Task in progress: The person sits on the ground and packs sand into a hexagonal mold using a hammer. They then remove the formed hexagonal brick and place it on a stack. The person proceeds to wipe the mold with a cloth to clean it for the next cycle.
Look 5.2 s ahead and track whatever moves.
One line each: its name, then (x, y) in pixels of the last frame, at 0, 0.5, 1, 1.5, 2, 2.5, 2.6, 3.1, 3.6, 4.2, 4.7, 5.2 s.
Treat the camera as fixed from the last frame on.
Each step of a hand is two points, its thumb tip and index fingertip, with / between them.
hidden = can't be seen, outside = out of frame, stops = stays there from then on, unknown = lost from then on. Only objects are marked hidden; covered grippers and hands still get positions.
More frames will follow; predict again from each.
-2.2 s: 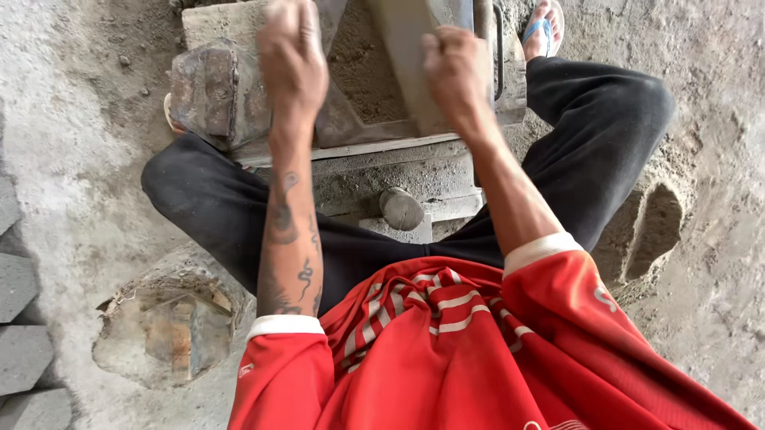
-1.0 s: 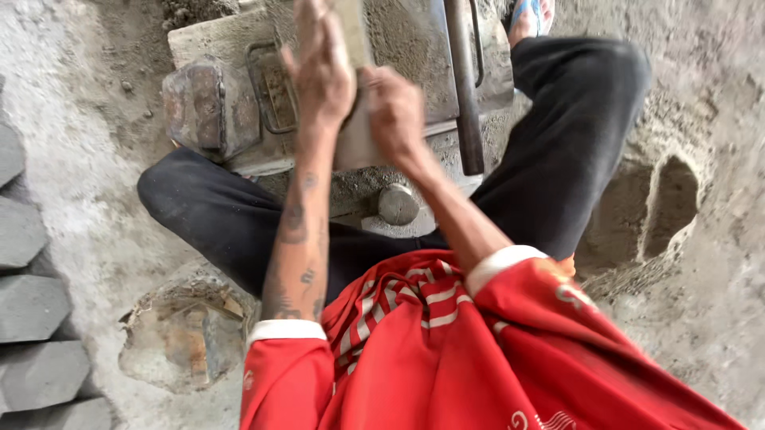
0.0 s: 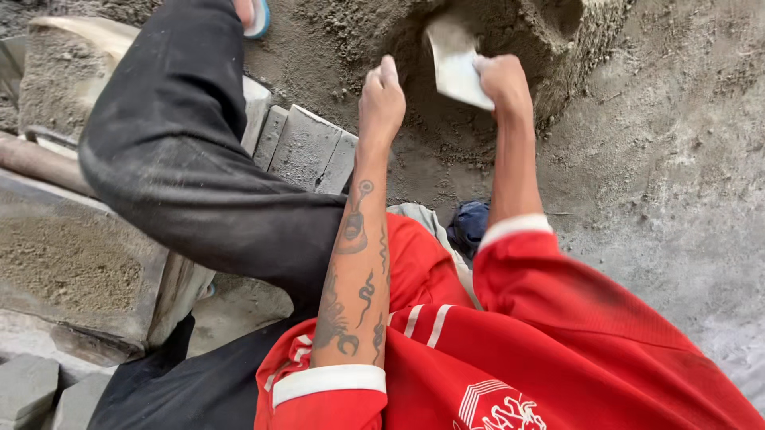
left hand: (385, 61)/(388, 73) (374, 102)/(355, 83) outside outside outside outside/(9, 327) outside outside outside outside (15, 425)/outside outside/(8, 368)
right hand: (481, 69)/(485, 86) (409, 109)/(406, 110) outside (10, 358)/(35, 341) (45, 299)/outside outside outside outside outside outside (84, 365)/outside (73, 345)/(1, 350)

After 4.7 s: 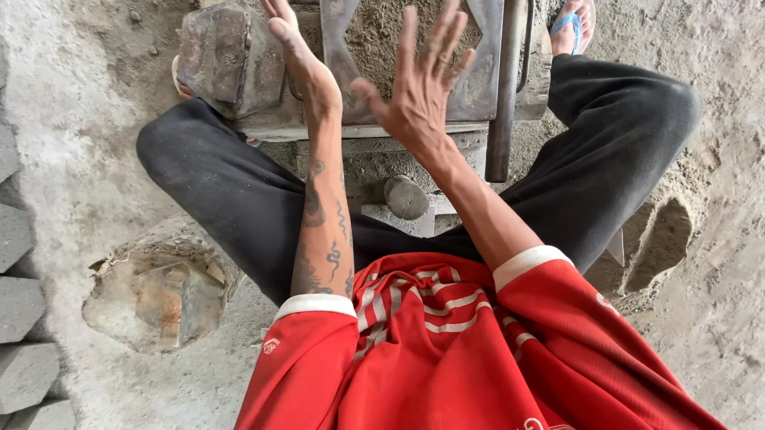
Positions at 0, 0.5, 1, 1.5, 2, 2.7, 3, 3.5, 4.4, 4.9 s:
left hand: (275, 37)/outside (239, 51)/outside (297, 41)/(307, 9) (317, 43)/(311, 6) (360, 5)/outside outside outside/(378, 3) outside (342, 19)/outside (285, 26)/outside
right hand: (353, 85)/(416, 17) (363, 67)/(411, 19) (381, 114)/(442, 30) (411, 93)/(474, 20) (473, 22)/outside outside outside outside (513, 2)/(475, 20) (419, 83)/(490, 20)

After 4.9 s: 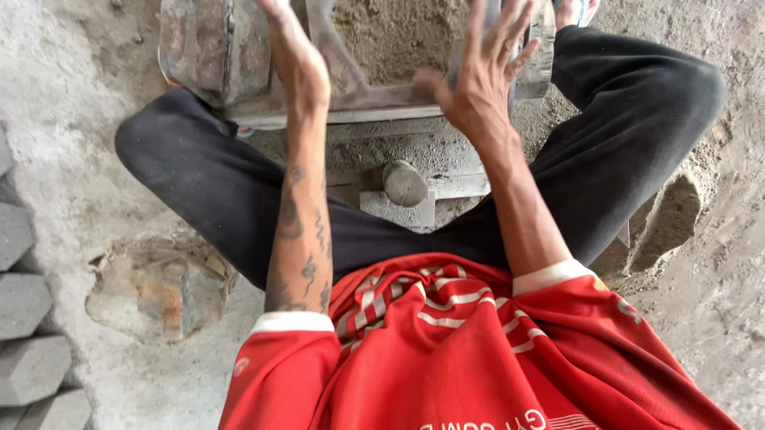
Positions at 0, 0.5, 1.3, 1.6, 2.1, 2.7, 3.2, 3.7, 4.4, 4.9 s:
hexagonal press lid with handle: (213, 45) (213, 45) (213, 45) (213, 45) (213, 45) (213, 42) (192, 10) (414, 18) (411, 15) (406, 10)
left hand: (263, 15)/outside (216, 18)/outside (374, 23)/outside (358, 14)/outside (172, 40)/(146, 25) (208, 60)/(171, 54) (184, 48)/(120, 8) (387, 41)/outside (383, 32)/outside (382, 28)/outside
right hand: (411, 70)/(485, 1) (301, 96)/(379, 13) (464, 6)/outside (443, 11)/outside (255, 5)/outside (214, 8)/outside (228, 25)/outside (420, 46)/outside (419, 39)/outside (417, 24)/outside

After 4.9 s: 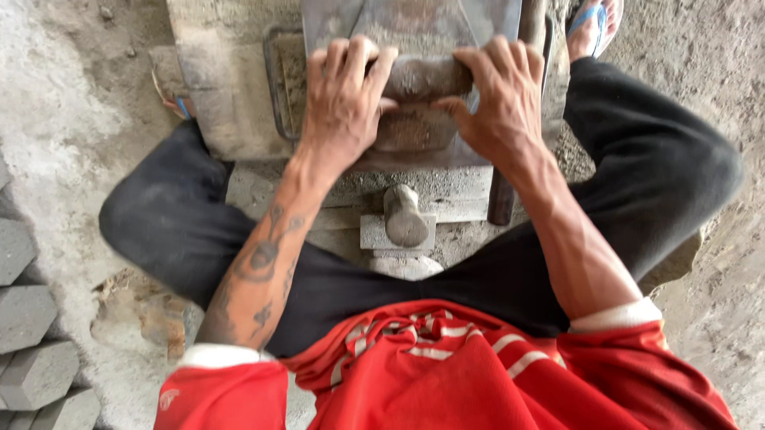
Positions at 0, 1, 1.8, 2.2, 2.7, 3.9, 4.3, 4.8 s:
metal hammering rod: (502, 191) (516, 118) (484, 79) (568, 139) (498, 126) (392, 125) (405, 144) (480, 111)
hexagonal press lid with handle: (421, 78) (408, 89) stops
left hand: (395, 102)/(388, 51) (371, 131)/(347, 58) (356, 131)/(336, 64) (361, 134)/(341, 70) (362, 134)/(339, 73) (341, 93)/(239, 61) (340, 96)/(232, 66) (336, 95)/(237, 69)
right hand: (433, 106)/(462, 64) (506, 208)/(473, 252) (427, 209)/(433, 231) (597, 326)/(472, 282) (496, 209)/(455, 260) (397, 217)/(393, 259) (416, 200)/(409, 246) (464, 222)/(424, 272)

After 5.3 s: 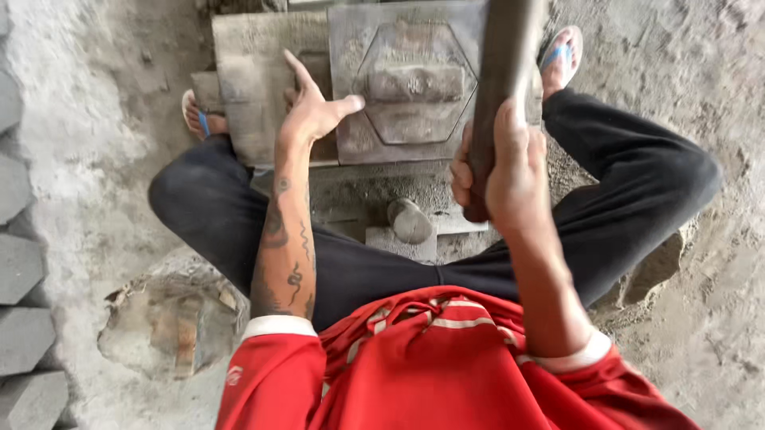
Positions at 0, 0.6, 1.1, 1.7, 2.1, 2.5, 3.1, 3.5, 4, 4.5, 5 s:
metal hammering rod: (502, 81) (422, 121) (447, 127) (450, 204) (436, 114) (455, 96) (446, 128) (523, 138) (520, 106) (517, 97) (523, 152)
hexagonal press lid with handle: (416, 84) (416, 84) (416, 84) (416, 84) (416, 84) (416, 84) (416, 84) (418, 89) (407, 87) (400, 90) (409, 92)
square steel mold with hexagonal cavity: (412, 84) (412, 84) (412, 84) (412, 84) (412, 84) (412, 84) (412, 84) (411, 88) (404, 90) (404, 91) (411, 101)
left hand: (361, 111)/(281, 68) (366, 107)/(279, 66) (367, 110)/(283, 69) (362, 89)/(284, 68) (369, 76)/(277, 65) (356, 96)/(282, 58) (363, 95)/(279, 59) (466, 97)/(466, 48) (523, 90)/(520, 76) (513, 90)/(508, 75) (339, 79)/(298, 59)
right hand: (494, 127)/(459, 164) (441, 153)/(433, 198) (463, 169)/(450, 211) (474, 232)/(483, 279) (449, 162)/(436, 206) (466, 153)/(436, 190) (474, 156)/(461, 201) (564, 160)/(531, 205) (545, 125)/(528, 161) (530, 127)/(528, 155) (515, 76)/(543, 54)

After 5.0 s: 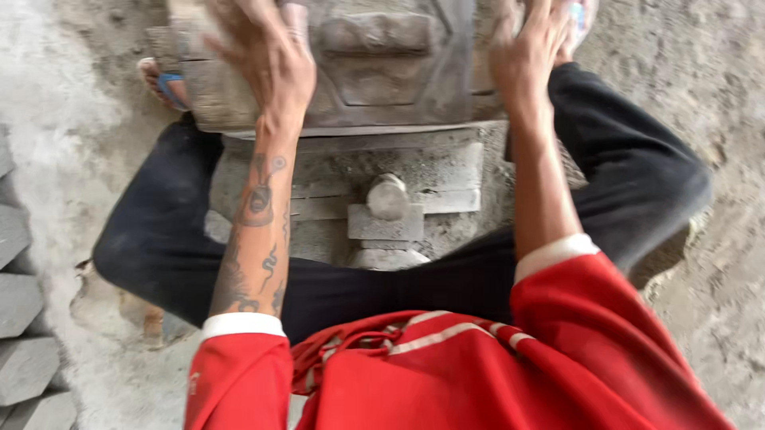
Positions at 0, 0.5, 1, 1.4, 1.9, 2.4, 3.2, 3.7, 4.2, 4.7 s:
hexagonal press lid with handle: (378, 33) (387, 55) (384, 122) (392, 199) (389, 190) (401, 236) (388, 197) stops
square steel mold with hexagonal cavity: (380, 45) (388, 61) (386, 134) (393, 193) (388, 180) (386, 161) (376, 143) stops
left hand: (295, 15)/outside (254, 22)/(275, 57) (268, 107)/(274, 121) (278, 163)/(292, 201) (283, 160)/(298, 189) (312, 153)/(312, 167) (346, 182)/(336, 155) (348, 180)/(346, 158) (386, 210)/(367, 167) (379, 218)/(382, 184)
right hand: (507, 18)/outside (501, 10)/(506, 28) (503, 94)/(501, 106) (488, 148)/(485, 161) (476, 134)/(470, 149) (450, 148)/(445, 157) (417, 174)/(423, 152) (417, 174)/(424, 147) (407, 197)/(411, 164) (410, 220)/(408, 183)

